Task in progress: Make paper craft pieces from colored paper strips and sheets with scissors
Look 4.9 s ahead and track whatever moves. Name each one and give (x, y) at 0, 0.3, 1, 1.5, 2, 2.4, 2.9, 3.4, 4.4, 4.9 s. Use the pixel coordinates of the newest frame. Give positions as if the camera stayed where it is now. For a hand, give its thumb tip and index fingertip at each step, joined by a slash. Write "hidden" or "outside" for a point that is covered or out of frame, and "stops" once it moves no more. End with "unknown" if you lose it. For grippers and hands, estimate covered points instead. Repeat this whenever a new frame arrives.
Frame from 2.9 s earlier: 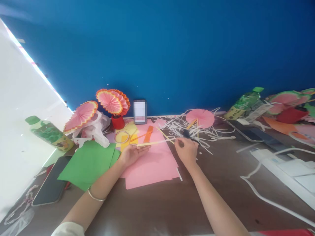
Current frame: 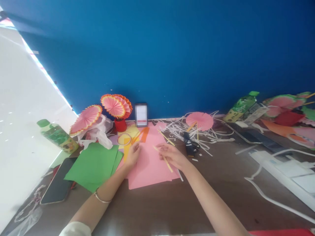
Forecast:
narrow yellow paper strip: (167, 162) (150, 147) stops
left hand: (142, 146)/(143, 141) (142, 144)/(143, 143) (144, 145)/(147, 145) (144, 146)/(147, 145) (144, 146)/(148, 145) (144, 146)/(148, 146) (144, 146)/(148, 146) (145, 147)/(147, 147) (143, 144)/(145, 146) (143, 144)/(143, 142)
right hand: (159, 151)/(158, 148) (147, 146)/(148, 148) stops

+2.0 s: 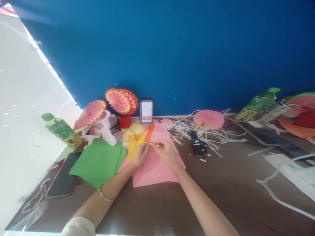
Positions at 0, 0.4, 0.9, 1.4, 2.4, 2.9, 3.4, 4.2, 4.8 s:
left hand: (150, 144)/(154, 143) (150, 144)/(153, 144) (149, 144)/(153, 144) (151, 145)/(152, 145) (149, 142)/(151, 144) (149, 142)/(149, 140) (149, 142)/(147, 140) (151, 143)/(153, 147) (149, 142)/(152, 143)

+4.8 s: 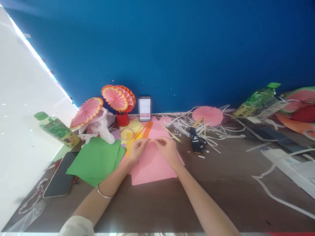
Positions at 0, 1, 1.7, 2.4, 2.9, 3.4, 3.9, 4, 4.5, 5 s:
narrow yellow paper strip: (152, 140) (152, 140) (152, 139) (153, 140) (152, 140) (152, 142) (145, 155) (145, 156) (144, 157) (147, 157)
pink paper sheet: (154, 159) (153, 158) (154, 158) (154, 158) (155, 157) (155, 158) (159, 159) (159, 159) (159, 160) (162, 159)
left hand: (147, 140)/(150, 141) (149, 141)/(149, 137) (148, 141)/(149, 137) (148, 142)/(151, 137) (148, 143)/(150, 138) (149, 145)/(151, 141) (152, 145)/(154, 141) stops

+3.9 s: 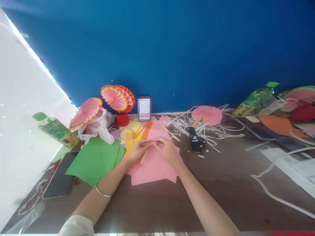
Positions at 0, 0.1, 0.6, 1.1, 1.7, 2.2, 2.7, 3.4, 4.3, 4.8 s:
narrow yellow paper strip: (145, 155) (144, 156) (144, 157) (147, 157) (144, 158) (143, 160) (141, 162) hidden hidden hidden
pink paper sheet: (158, 159) (159, 159) (159, 159) (163, 159) (160, 159) (160, 162) (159, 163) (152, 155) (155, 156) (156, 159)
left hand: (151, 145)/(153, 141) (151, 145)/(154, 142) (151, 145)/(154, 143) (153, 145)/(155, 145) (152, 145)/(154, 144) (153, 146)/(155, 145) (153, 145)/(153, 150) (137, 139)/(134, 130) (150, 156)/(157, 148) (150, 153)/(158, 148)
right hand: (155, 143)/(153, 142) (155, 142)/(154, 140) (156, 141)/(155, 142) (155, 141)/(154, 143) (157, 140)/(156, 142) (154, 143)/(157, 132) (155, 141)/(154, 138) (176, 137)/(177, 138) (178, 137)/(178, 138) (177, 133)/(175, 135)

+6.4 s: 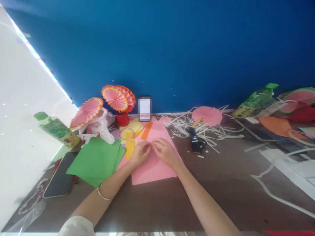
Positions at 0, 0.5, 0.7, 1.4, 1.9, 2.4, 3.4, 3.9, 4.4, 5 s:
narrow yellow paper strip: hidden hidden hidden (140, 160) (140, 160) (140, 160) (140, 160) (140, 160) (161, 167) (165, 177)
narrow yellow paper strip: (151, 144) (148, 143) (147, 142) (147, 138) (145, 146) (173, 142) (182, 151) (185, 153) (170, 155) (158, 141)
pink paper sheet: (155, 161) (155, 161) (155, 161) (155, 161) (155, 161) (155, 161) (161, 158) (166, 147) (162, 152) (164, 158)
white tape backing strip: hidden (156, 147) (157, 146) (181, 133) hidden hidden hidden hidden hidden hidden
left hand: (150, 147)/(153, 146) (148, 146)/(149, 148) (145, 145)/(145, 147) (136, 141)/(134, 145) (143, 146)/(141, 149) (144, 143)/(147, 146) (162, 140)/(157, 133) (159, 131)/(152, 133) (149, 137)/(151, 139) (153, 140)/(155, 140)
right hand: (155, 146)/(151, 146) (160, 140)/(157, 141) (164, 138)/(162, 139) (190, 134)/(187, 133) (153, 149)/(148, 144) (169, 134)/(170, 135) (180, 133)/(182, 137) (178, 134)/(180, 137) (159, 142)/(159, 141) (155, 141)/(156, 143)

